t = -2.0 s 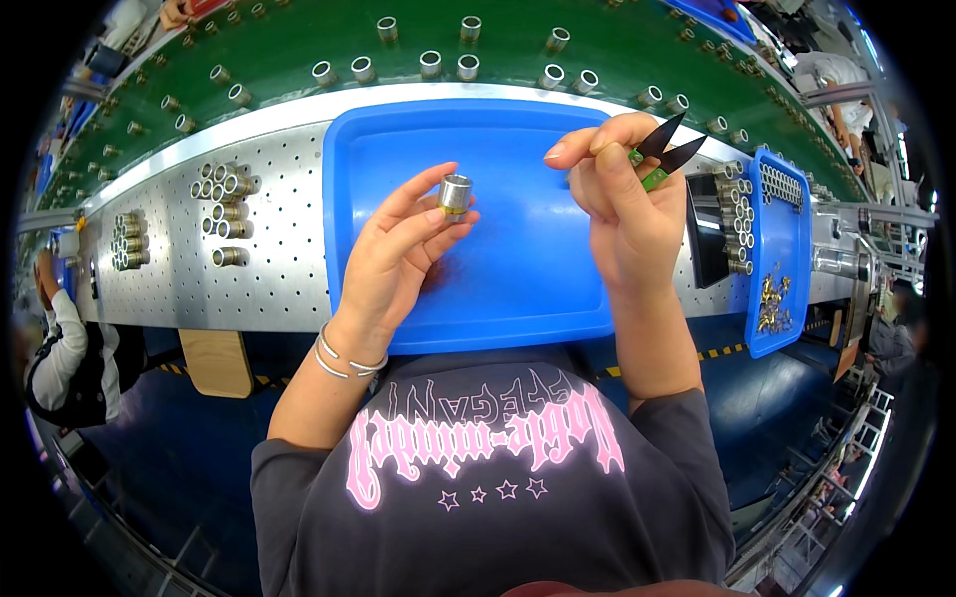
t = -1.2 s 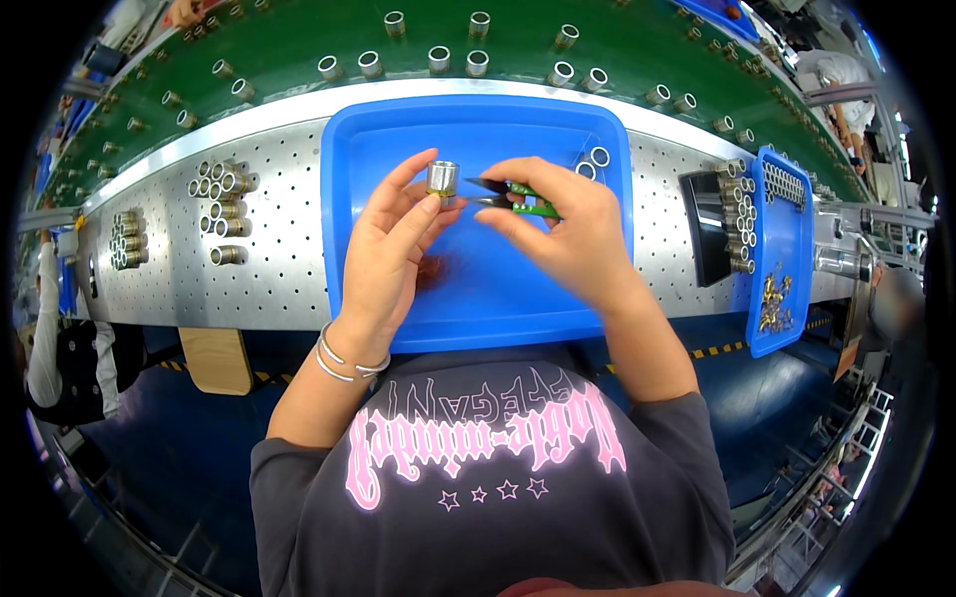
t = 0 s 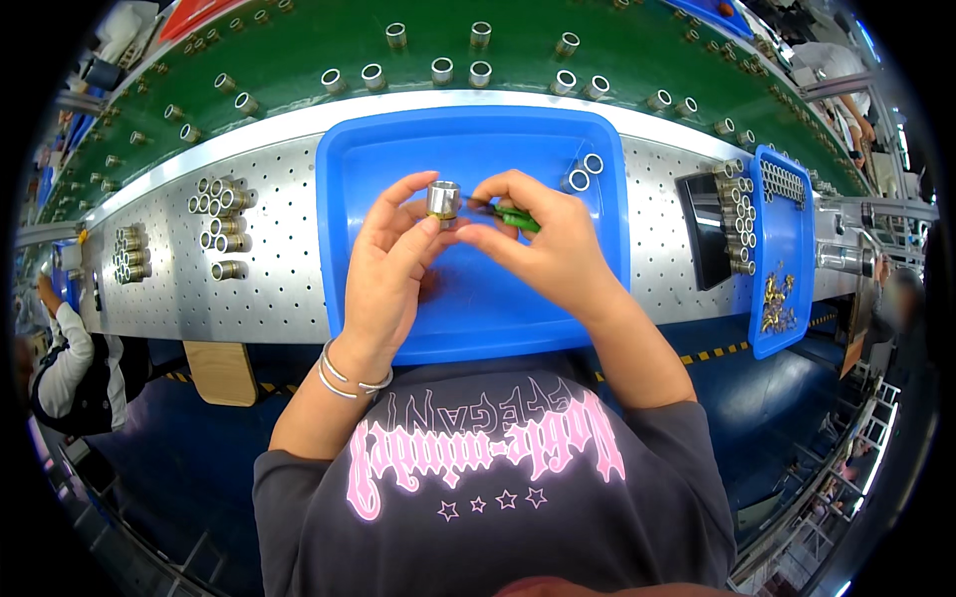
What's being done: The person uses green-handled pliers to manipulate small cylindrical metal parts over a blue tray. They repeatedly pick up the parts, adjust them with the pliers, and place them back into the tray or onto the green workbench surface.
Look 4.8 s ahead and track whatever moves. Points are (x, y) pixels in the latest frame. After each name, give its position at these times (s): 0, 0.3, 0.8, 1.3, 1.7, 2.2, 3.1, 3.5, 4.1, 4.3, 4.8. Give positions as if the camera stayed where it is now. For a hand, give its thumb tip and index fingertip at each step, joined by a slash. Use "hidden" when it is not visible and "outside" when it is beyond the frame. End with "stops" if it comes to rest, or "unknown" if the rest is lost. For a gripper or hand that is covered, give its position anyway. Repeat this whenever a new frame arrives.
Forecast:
green-handled snips: (508, 215) (507, 211) (518, 212) (516, 231) (530, 215) (502, 229) (551, 143) (606, 52) (520, 169) (474, 229) (552, 238)
small metal cylinder: (442, 200) (442, 206) (443, 208) (448, 222) (430, 208) (432, 216) (342, 129) (317, 80) (328, 74) stops
small metal cylinder: (568, 43) (568, 43) (568, 43) (568, 43) (568, 43) (568, 43) (568, 43) (595, 48) (472, 165) (464, 220) (445, 207)
left hand: (441, 219)/(433, 175) (439, 217)/(441, 180) (451, 226)/(451, 179) (459, 238)/(464, 191) (443, 222)/(440, 178) (453, 235)/(441, 179) (333, 120)/(348, 121) (319, 84)/(316, 77) (469, 207)/(471, 151) (469, 225)/(473, 168) (445, 221)/(446, 169)
right hand: (475, 224)/(480, 213) (484, 221)/(486, 202) (492, 211)/(490, 192) (502, 234)/(493, 207) (503, 224)/(507, 193) (480, 233)/(480, 215) (516, 153)/(518, 143) (600, 52)/(605, 46) (491, 175)/(488, 158) (484, 223)/(472, 205) (513, 247)/(508, 228)

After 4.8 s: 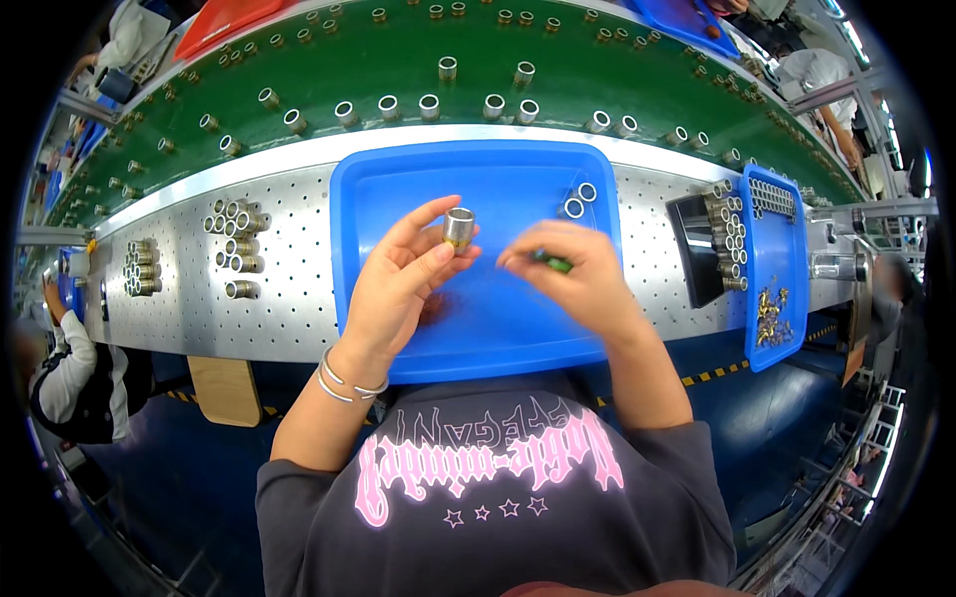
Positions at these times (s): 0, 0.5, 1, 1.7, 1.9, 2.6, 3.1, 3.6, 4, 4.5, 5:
green-handled snips: (550, 261) (549, 224) (547, 218) (630, 204) (630, 199) (508, 248) (515, 248) (510, 244) (522, 239) (518, 254) (523, 248)
small metal cylinder: (459, 228) (475, 242) (476, 239) (481, 232) (487, 242) (465, 226) (468, 227) (461, 231) (464, 231) (468, 242) (459, 229)
left hand: (452, 246)/(452, 199) (467, 267)/(468, 217) (470, 261)/(471, 216) (470, 258)/(466, 214) (478, 266)/(475, 220) (456, 246)/(449, 207) (455, 247)/(450, 208) (452, 243)/(451, 207) (464, 253)/(460, 211) (472, 261)/(474, 217) (460, 246)/(456, 206)
right hand: (514, 270)/(509, 252) (514, 237)/(513, 234) (503, 235)/(498, 235) (572, 210)/(569, 211) (565, 192)/(557, 187) (493, 252)/(494, 235) (495, 252)/(497, 230) (497, 254)/(495, 238) (502, 247)/(499, 225) (509, 256)/(502, 236) (508, 254)/(507, 228)

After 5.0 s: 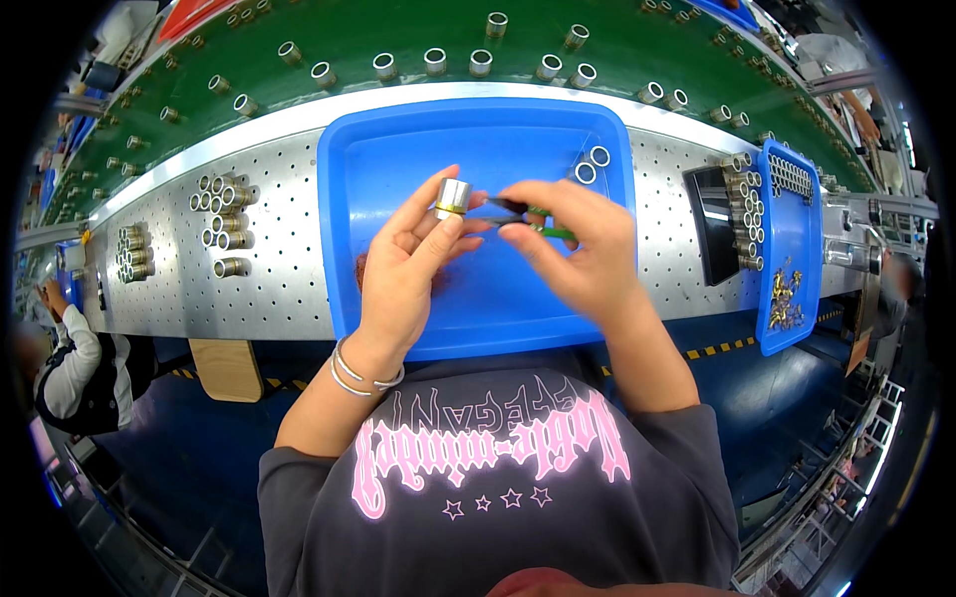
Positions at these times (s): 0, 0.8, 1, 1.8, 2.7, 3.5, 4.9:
green-handled snips: (529, 218) (520, 224) (536, 210) (600, 44) (542, 222) (566, 207) (632, 228)
small metal cylinder: (453, 199) (461, 207) (444, 209) (315, 72) (367, 63) stops
small metal cylinder: (577, 36) (577, 36) (577, 36) (601, 41) (476, 202) (509, 256) (466, 229)
left hand: (458, 215)/(454, 170) (471, 230)/(462, 176) (460, 221)/(456, 189) (325, 91)/(327, 79) (461, 217)/(461, 162) (486, 262)/(487, 197) (463, 239)/(461, 186)
right hand: (511, 225)/(511, 196) (502, 226)/(500, 209) (508, 215)/(515, 193) (592, 46)/(596, 42) (498, 228)/(499, 213) (532, 223)/(526, 211) (562, 245)/(559, 235)

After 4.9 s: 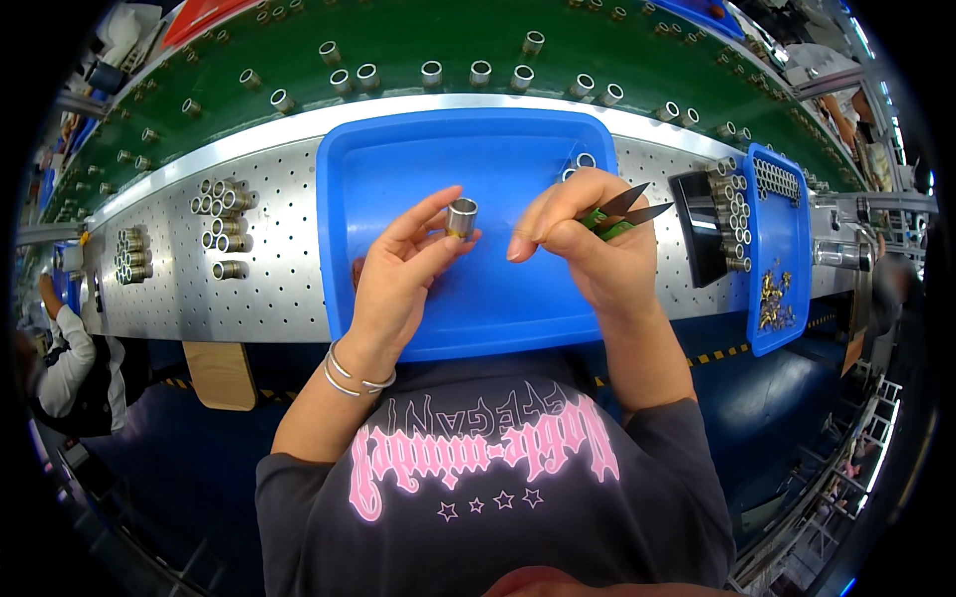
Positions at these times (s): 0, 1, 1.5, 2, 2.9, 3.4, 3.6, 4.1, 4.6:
green-handled snips: (614, 218) (516, 230) (519, 220) (490, 226) (535, 228) (535, 236) (538, 238) (535, 218) (515, 233)
small metal cylinder: (462, 219) (463, 210) (465, 210) (473, 203) (491, 209) (485, 212) (485, 218) (467, 205) (468, 207)
left hand: (458, 240)/(456, 191) (462, 231)/(452, 187) (455, 231)/(454, 186) (452, 223)/(448, 179) (468, 227)/(471, 189) (481, 238)/(483, 190) (479, 242)/(484, 194) (467, 228)/(463, 183) (474, 241)/(459, 185)
right hand: (550, 235)/(547, 226) (493, 233)/(497, 218) (485, 243)/(492, 211) (490, 236)/(498, 219) (513, 236)/(518, 214) (517, 239)/(519, 215) (517, 243)/(519, 218) (511, 230)/(518, 196) (499, 237)/(503, 222)

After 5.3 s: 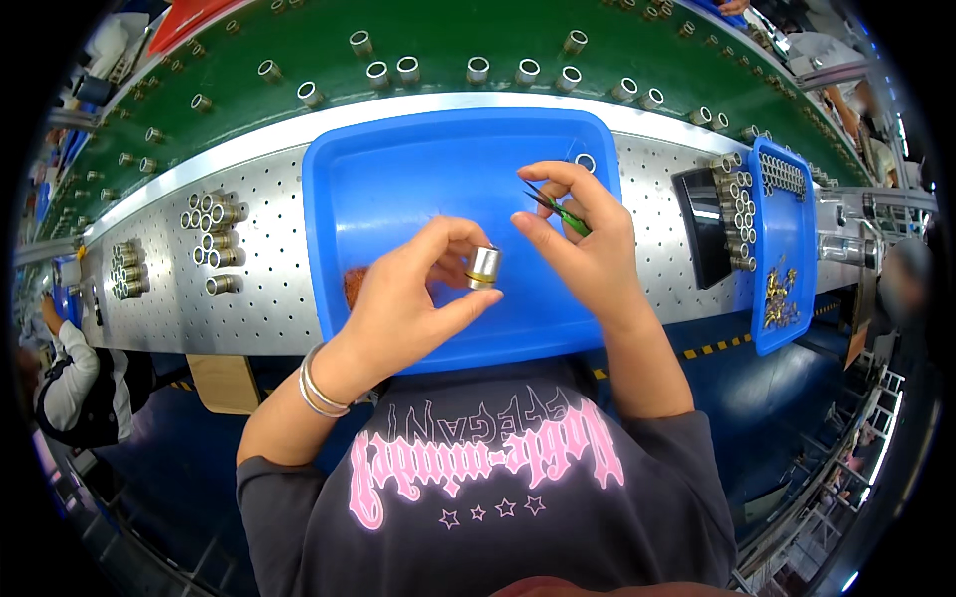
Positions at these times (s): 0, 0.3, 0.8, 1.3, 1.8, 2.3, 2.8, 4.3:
green-handled snips: (559, 210) (566, 181) (603, 56) (547, 67) (484, 219) (462, 254) (540, 254) (589, 214)
small metal cylinder: (482, 267) (281, 96) (315, 77) stops
small metal cylinder: (575, 42) (575, 42) (584, 42) (542, 64) (459, 209) (438, 245) (468, 210) (483, 227)
left hand: (492, 281)/(479, 246) (303, 100)/(303, 107) (279, 111)/(289, 107) (415, 191)/(427, 144) (443, 228)/(441, 171) (439, 249)/(434, 181) (459, 231)/(457, 183) (479, 248)/(479, 198)
right hand: (520, 220)/(532, 181) (531, 183)/(537, 163) (593, 56)/(596, 49) (542, 65)/(542, 58) (478, 228)/(474, 197) (466, 268)/(454, 246) (503, 261)/(502, 252) (537, 214)/(531, 214)

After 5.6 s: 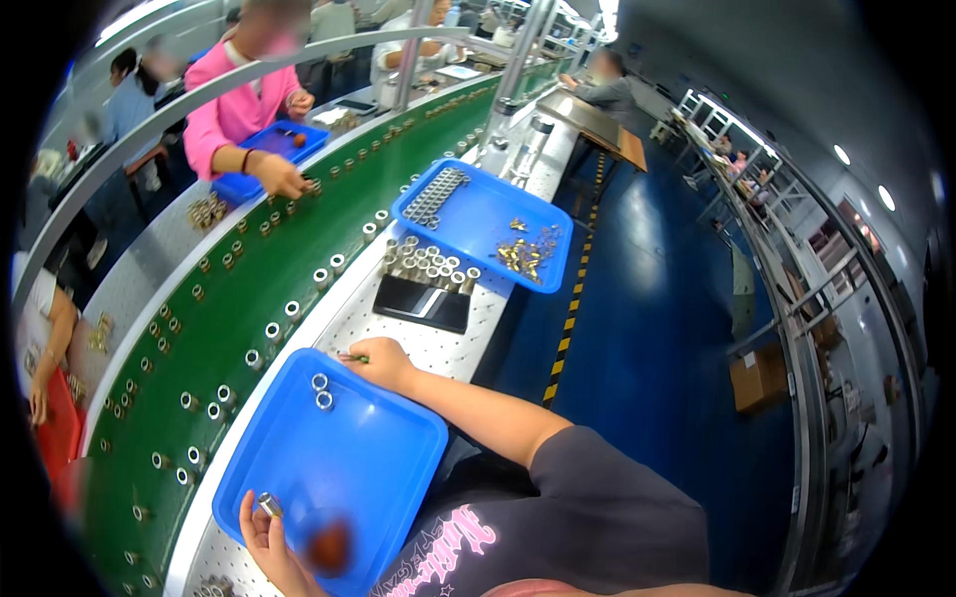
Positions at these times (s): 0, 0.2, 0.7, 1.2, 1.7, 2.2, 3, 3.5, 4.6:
green-handled snips: (354, 358) (355, 358) (355, 373) (353, 388) (348, 386) (341, 382) (349, 377) (362, 382) (352, 446)
small metal cylinder: (269, 506) (273, 493) (269, 486) (280, 489) (276, 491) (273, 485) (245, 489) (299, 460) (291, 473)
left hand: (275, 517)/(250, 493) (277, 502)/(255, 481) (281, 496)/(255, 480) (286, 497)/(255, 482) (280, 505)/(265, 485) (276, 497)/(261, 479) (251, 495)/(233, 485) (303, 472)/(279, 452) (297, 486)/(276, 468)
right hand: (345, 362)/(357, 362) (346, 367)/(349, 358) (348, 381)/(357, 375) (349, 395)/(361, 387) (346, 395)/(356, 388) (341, 391)/(351, 387) (341, 384)/(354, 380) (348, 398)/(344, 383) (349, 463)/(336, 448)

